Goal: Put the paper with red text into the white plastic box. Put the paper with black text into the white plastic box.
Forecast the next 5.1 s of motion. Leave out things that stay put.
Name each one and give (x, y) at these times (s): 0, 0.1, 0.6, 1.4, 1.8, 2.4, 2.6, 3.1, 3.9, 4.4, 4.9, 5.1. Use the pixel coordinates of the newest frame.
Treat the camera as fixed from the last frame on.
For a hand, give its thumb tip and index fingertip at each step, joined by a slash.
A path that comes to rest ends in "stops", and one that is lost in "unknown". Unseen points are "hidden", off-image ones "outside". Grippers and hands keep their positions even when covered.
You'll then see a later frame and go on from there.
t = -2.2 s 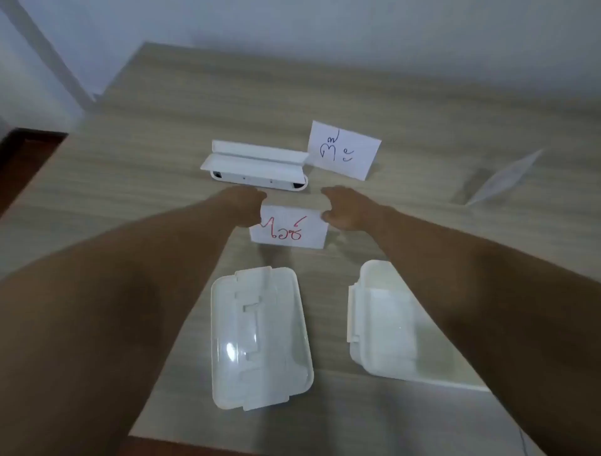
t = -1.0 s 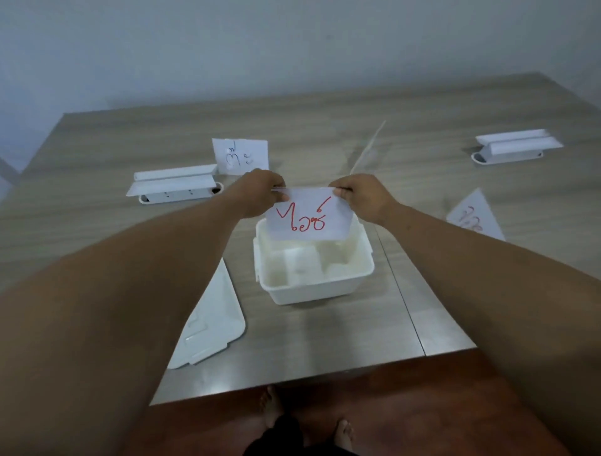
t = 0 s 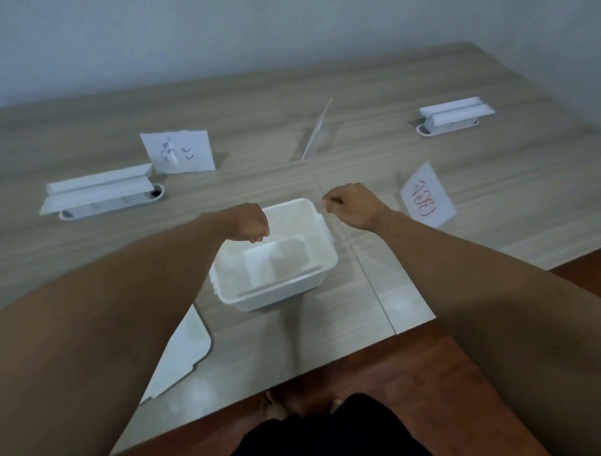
white card with red text: (427, 196) (427, 196) (427, 196) (409, 148) (300, 172) (283, 270) (289, 270) hidden hidden hidden hidden hidden
white card with black text: (179, 151) (179, 151) (179, 151) (179, 151) (179, 151) (179, 151) (179, 151) (179, 151) (179, 148) (196, 158) (230, 141) (238, 156)
left hand: (261, 234)/(263, 240) (276, 217)/(276, 223) (378, 168)/(370, 174) (396, 132)/(396, 106) (278, 148)/(272, 144) (253, 268)/(253, 263) (259, 271)/(261, 268) (199, 162)/(195, 177) (146, 140)/(142, 116) (163, 150)/(168, 151) (200, 124)/(200, 121) (205, 135)/(203, 131)
right hand: (327, 200)/(323, 206) (352, 194)/(349, 201) (460, 189)/(459, 185) (440, 139)/(427, 140) (324, 145)/(313, 145) (300, 251)/(292, 251) (305, 261)/(298, 262) (262, 171)/(262, 175) (193, 137)/(189, 120) (217, 137)/(215, 139) (253, 110)/(257, 112) (254, 121)/(260, 126)

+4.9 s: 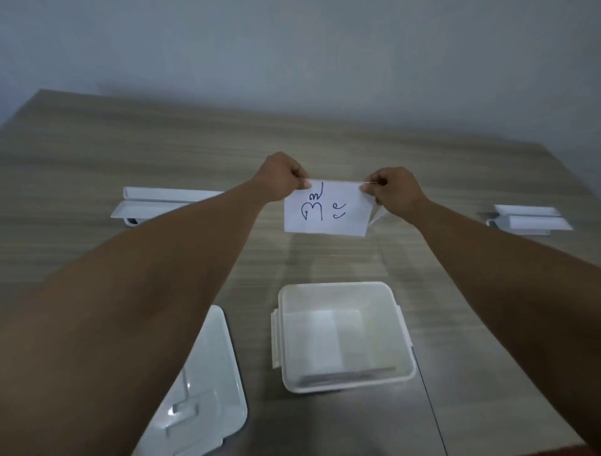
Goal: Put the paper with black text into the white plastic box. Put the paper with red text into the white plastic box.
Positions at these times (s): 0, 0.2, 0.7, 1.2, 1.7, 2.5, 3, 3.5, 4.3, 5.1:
white card with black text: (328, 208) (342, 233) (363, 352) (353, 376) (353, 376) hidden hidden hidden hidden hidden
white card with red text: (377, 215) (377, 215) (377, 215) (377, 215) (377, 215) (394, 195) (416, 204) (424, 199) (406, 272) (351, 360)
left hand: (307, 186)/(305, 181) (317, 206)/(315, 199) (341, 329)/(339, 325) (319, 371)/(315, 363) (383, 258)/(372, 256) (396, 200)/(391, 202) (424, 202)/(416, 206) (406, 188)/(395, 198) (406, 243)/(408, 205) (322, 343)/(316, 337)
right hand: (364, 187)/(366, 189) (373, 206)/(374, 210) (394, 332)/(394, 337) (393, 350)/(395, 359) (460, 280)/(445, 273) (438, 192)/(436, 199) (450, 196)/(442, 195) (483, 186)/(471, 183) (437, 269)/(434, 272) (372, 339)/(359, 335)

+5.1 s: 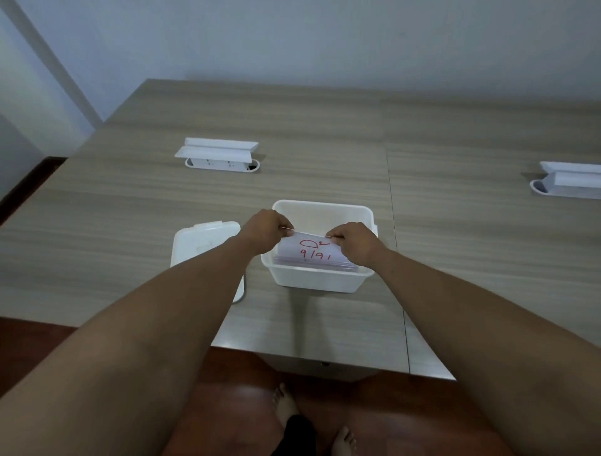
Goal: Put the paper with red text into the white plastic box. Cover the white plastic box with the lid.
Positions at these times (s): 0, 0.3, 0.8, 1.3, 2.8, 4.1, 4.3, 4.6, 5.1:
white card with red text: (315, 251) (311, 258) (319, 263) hidden hidden hidden hidden hidden hidden
white plastic lid with handle: (207, 246) (207, 246) (207, 246) (207, 246) (268, 160) (320, 225) (320, 235) stops
white plastic box: (321, 246) (321, 246) (321, 246) (321, 246) (321, 246) (321, 246) (321, 246) (321, 246) (317, 258)
left hand: (291, 232)/(291, 232) (287, 247)/(287, 252) (250, 227)/(245, 241) (163, 234)/(159, 245) (238, 184)/(243, 169) (269, 214)/(265, 220) (273, 228)/(265, 230) (273, 234)/(266, 230) (270, 235)/(269, 239)
right hand: (336, 239)/(329, 239) (336, 252)/(338, 265) (324, 226)/(325, 234) (240, 218)/(238, 224) (308, 161)/(311, 151) (375, 228)/(372, 230) (370, 235)/(367, 237) (371, 234)/(365, 236) (367, 235)/(374, 243)

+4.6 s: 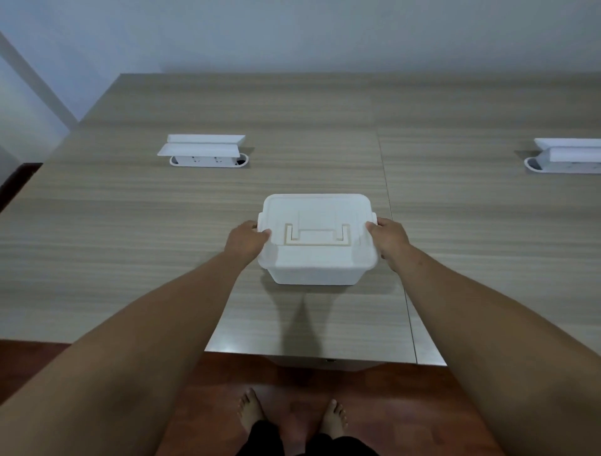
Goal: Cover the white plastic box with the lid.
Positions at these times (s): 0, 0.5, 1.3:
white plastic lid with handle: (317, 231) (316, 230) (302, 200)
white plastic box: (317, 252) (316, 250) (301, 215)
left hand: (268, 230)/(260, 226) (265, 231)/(263, 235) (249, 196)/(250, 201)
right hand: (370, 224)/(364, 226) (366, 224)/(373, 232) (348, 193)/(352, 202)

